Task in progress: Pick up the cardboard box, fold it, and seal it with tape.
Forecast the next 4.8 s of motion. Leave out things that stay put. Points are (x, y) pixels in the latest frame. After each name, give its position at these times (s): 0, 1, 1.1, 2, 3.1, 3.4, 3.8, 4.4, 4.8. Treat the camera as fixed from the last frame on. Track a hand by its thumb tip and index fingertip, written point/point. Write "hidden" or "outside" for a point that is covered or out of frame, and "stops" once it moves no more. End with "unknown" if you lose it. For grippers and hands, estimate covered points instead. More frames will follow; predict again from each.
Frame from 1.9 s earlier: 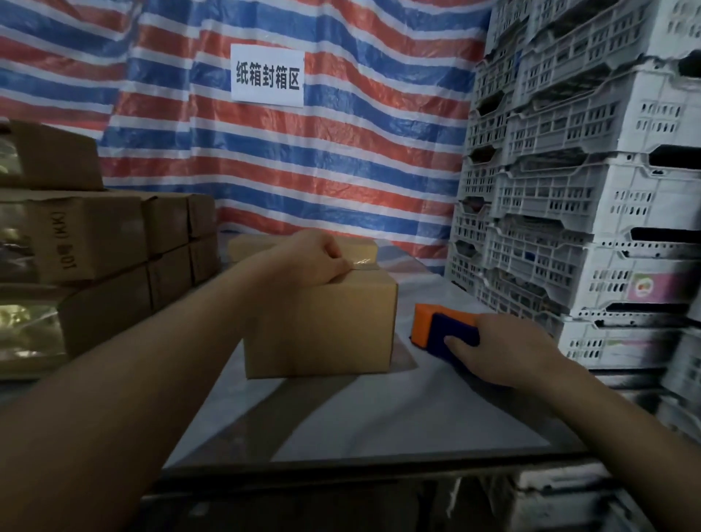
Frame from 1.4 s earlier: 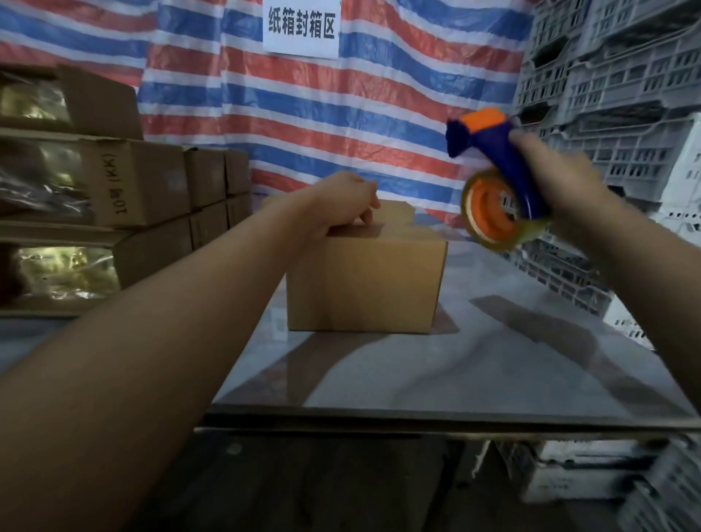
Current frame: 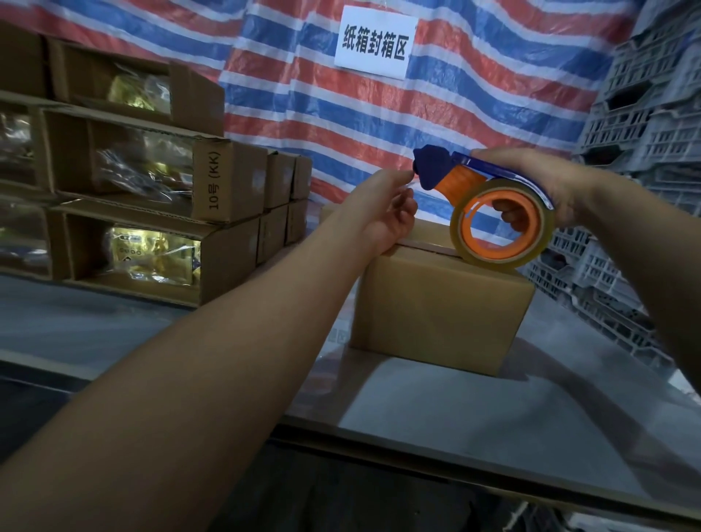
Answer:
blue and orange tape dispenser: (490, 206) (536, 215) (537, 207) (487, 220) (485, 223) (490, 220) (570, 232) (571, 255) (629, 265)
left hand: (415, 180)/(414, 189) (392, 198)/(386, 192) (389, 197)/(384, 193) (348, 243)/(351, 230) (431, 234)/(408, 216) (413, 247)/(395, 220) (407, 241)/(393, 222) (461, 266)/(430, 222) (456, 275)/(432, 242)
right hand: (467, 154)/(465, 182) (498, 168)/(501, 202) (502, 159)/(507, 201) (439, 176)/(446, 204) (436, 183)/(444, 205) (447, 182)/(453, 201) (520, 201)/(509, 210) (512, 215)/(517, 230) (573, 221)/(558, 244)

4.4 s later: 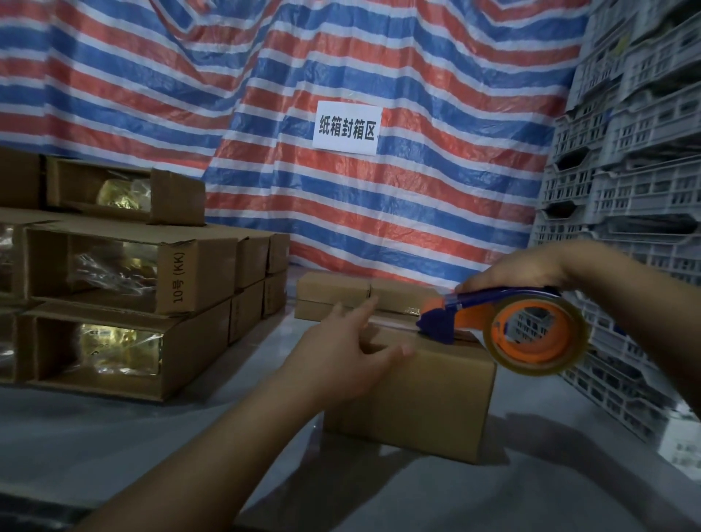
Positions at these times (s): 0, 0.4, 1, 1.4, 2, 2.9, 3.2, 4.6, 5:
brown cardboard box: (412, 389) (412, 389) (412, 389) (412, 389) (412, 389) (412, 389) (412, 389) (378, 385) (376, 390)
blue and orange tape dispenser: (509, 326) (561, 332) (564, 384) (614, 383) (549, 354) (507, 396) (530, 442) (507, 413) (507, 413)
left hand: (408, 344)/(381, 299) (405, 353)/(386, 318) (487, 365)/(467, 299) (495, 384)/(482, 324) (497, 385)/(484, 344) (473, 380)/(471, 337) (474, 381)/(468, 334) (320, 302)/(350, 332) (331, 352)/(328, 335)
right hand: (459, 286)/(465, 300) (511, 291)/(508, 310) (534, 331)/(540, 360) (587, 326)/(574, 359) (499, 322)/(549, 315) (497, 372)/(542, 397) (501, 382)/(536, 410) (452, 318)/(413, 348) (408, 387)/(439, 342)

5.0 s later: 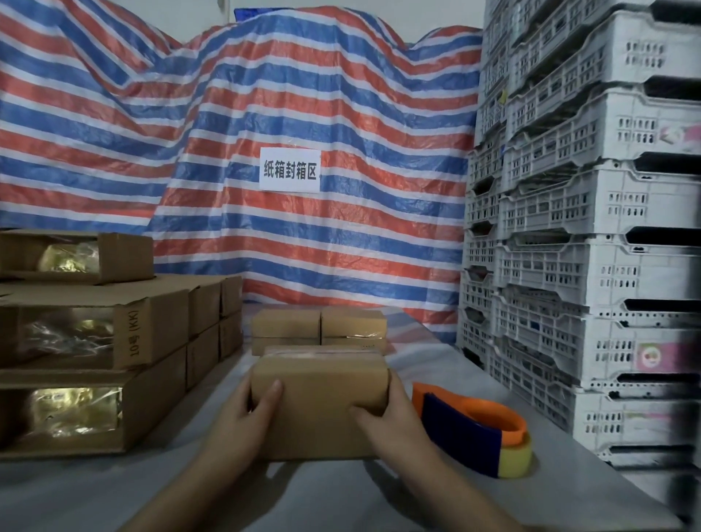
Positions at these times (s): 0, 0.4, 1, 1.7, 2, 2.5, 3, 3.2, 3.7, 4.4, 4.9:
brown cardboard box: (320, 406) (320, 370) (342, 356) (443, 351) (434, 340) (420, 330) stops
left hand: (278, 380)/(275, 366) (281, 325)/(281, 343) (303, 316)/(309, 337) (428, 344)/(411, 325) (421, 333)/(405, 318) (406, 328)/(385, 313) (377, 299)/(377, 298) (361, 281)/(356, 288) (233, 253)/(227, 269) (2, 248)/(3, 243) outside
right hand: (346, 400)/(369, 358) (348, 342)/(367, 345) (361, 327)/(366, 334) (459, 332)/(458, 339) (455, 321)/(462, 332) (438, 306)/(441, 320) (438, 286)/(436, 294) (415, 278)/(419, 287) (299, 251)/(304, 273) (115, 249)/(117, 271) (49, 219)/(59, 238)

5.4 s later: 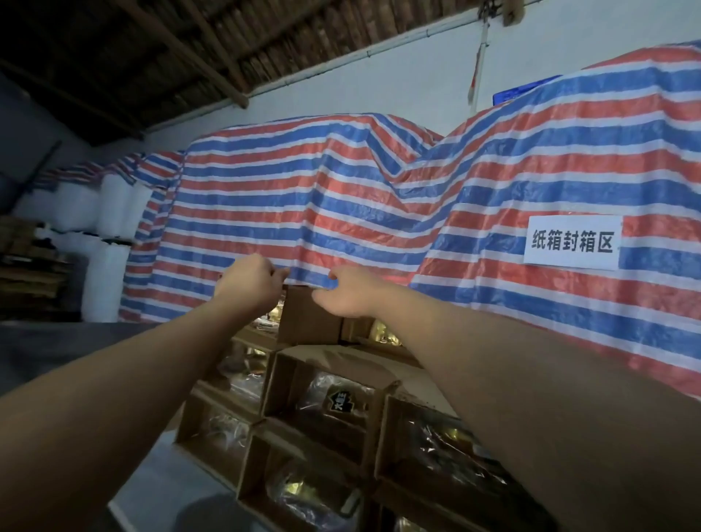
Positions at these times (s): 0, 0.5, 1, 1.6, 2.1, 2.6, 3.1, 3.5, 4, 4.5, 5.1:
brown cardboard box with gold packet: (294, 315) (265, 315) (315, 265) outside hidden hidden outside outside hidden hidden hidden
left hand: (285, 265)/(274, 291) (259, 276)/(250, 301) (286, 206)/(280, 232) (585, 151)/(593, 171) outside outside unknown
right hand: (311, 288)/(318, 285) (281, 288)/(287, 294) (357, 218)/(357, 228) outside outside outside outside outside outside outside outside

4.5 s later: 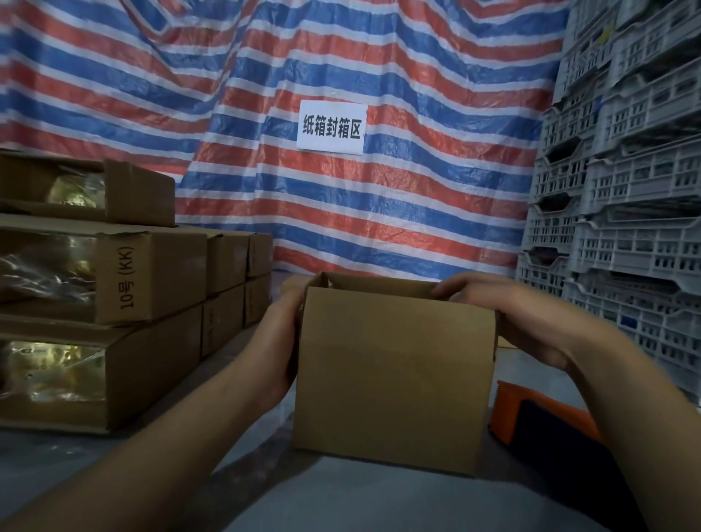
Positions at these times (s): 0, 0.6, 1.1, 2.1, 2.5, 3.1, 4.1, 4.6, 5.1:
brown cardboard box with gold packet: (394, 375) (397, 378) (393, 373) (385, 374) (383, 370) (384, 381) (383, 386) (388, 389) (385, 413)
left hand: (324, 277)/(353, 301) (336, 312)/(354, 307) (331, 316)/(353, 327) (333, 289)/(348, 316) (334, 274)/(341, 289) (336, 310)/(323, 289) (334, 308)/(331, 325) (445, 357)/(430, 313) (438, 362)/(424, 320)
right hand: (443, 304)/(423, 295) (439, 304)/(424, 293) (482, 294)/(474, 302) (475, 272)/(430, 286) (437, 284)/(413, 308) (427, 326)/(416, 300) (427, 324)/(423, 329) (428, 331)/(425, 329) (517, 336)/(540, 351)

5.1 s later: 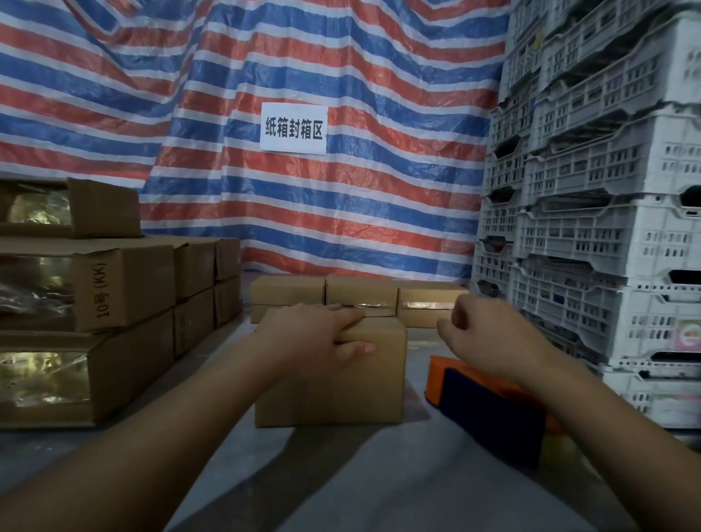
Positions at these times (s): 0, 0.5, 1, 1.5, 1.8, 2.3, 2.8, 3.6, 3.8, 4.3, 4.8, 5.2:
blue and orange tape dispenser: (498, 411) (482, 405) (471, 324) (361, 274) (358, 276) (353, 275) (352, 278) (368, 288) (363, 288) stops
left hand: (372, 342)/(366, 309) (370, 354)/(366, 309) (331, 261)/(345, 300) (259, 245)/(309, 276) (277, 244)/(299, 265) (281, 253)/(300, 271) (289, 274)/(299, 275) (251, 272)/(256, 282) (243, 300)/(245, 306) (247, 318)/(249, 323) (271, 328)/(275, 344) (241, 322)/(245, 342)
right hand: (437, 316)/(454, 327) (451, 384)/(480, 408) (460, 280)/(492, 328) (345, 221)/(352, 247) (342, 225)/(349, 249) (335, 229)/(343, 256) (332, 229)/(341, 257) (324, 246)/(344, 271) (318, 250)/(337, 273) (317, 251)/(336, 271) stops

